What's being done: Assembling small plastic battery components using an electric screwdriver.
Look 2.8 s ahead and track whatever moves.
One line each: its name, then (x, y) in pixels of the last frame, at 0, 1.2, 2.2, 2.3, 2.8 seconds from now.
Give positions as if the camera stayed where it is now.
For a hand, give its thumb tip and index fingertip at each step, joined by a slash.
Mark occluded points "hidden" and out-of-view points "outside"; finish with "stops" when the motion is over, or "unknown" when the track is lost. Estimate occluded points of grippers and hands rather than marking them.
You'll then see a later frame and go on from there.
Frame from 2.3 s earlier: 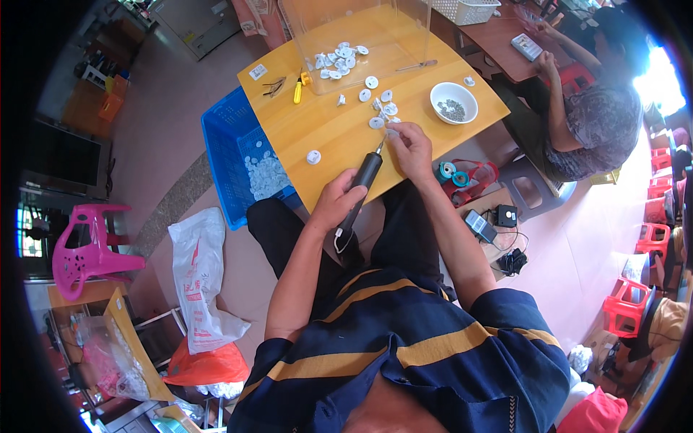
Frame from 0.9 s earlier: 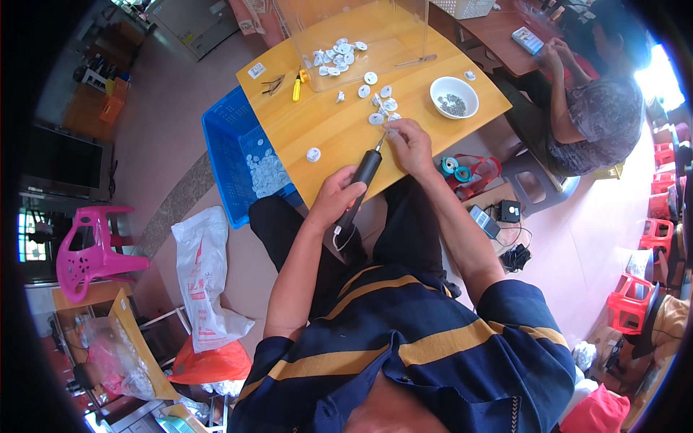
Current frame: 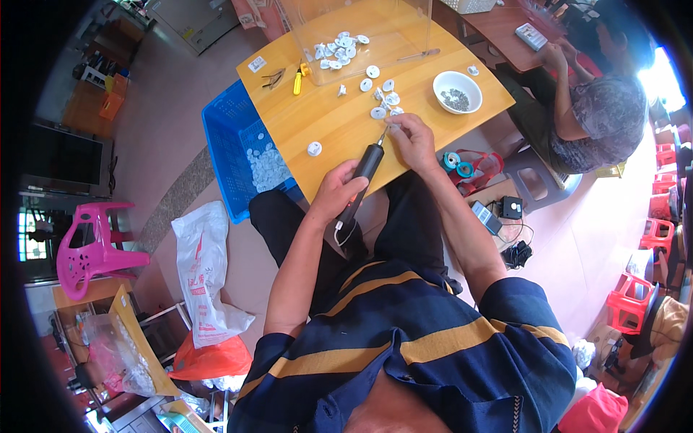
black electric screwdriver: (364, 173) (365, 173) (327, 187) (344, 176) (364, 175)
round white plastic battery component: (394, 128) (393, 126) (283, 132) stops
left hand: (366, 180)/(369, 168) (366, 181)/(370, 166) (330, 198)/(332, 183) (345, 186)/(347, 171) (369, 185)/(369, 169)
right hand: (393, 132)/(389, 121) (391, 129)/(389, 119) (378, 100)/(372, 89) (429, 81)/(427, 77) (452, 94)/(455, 92)

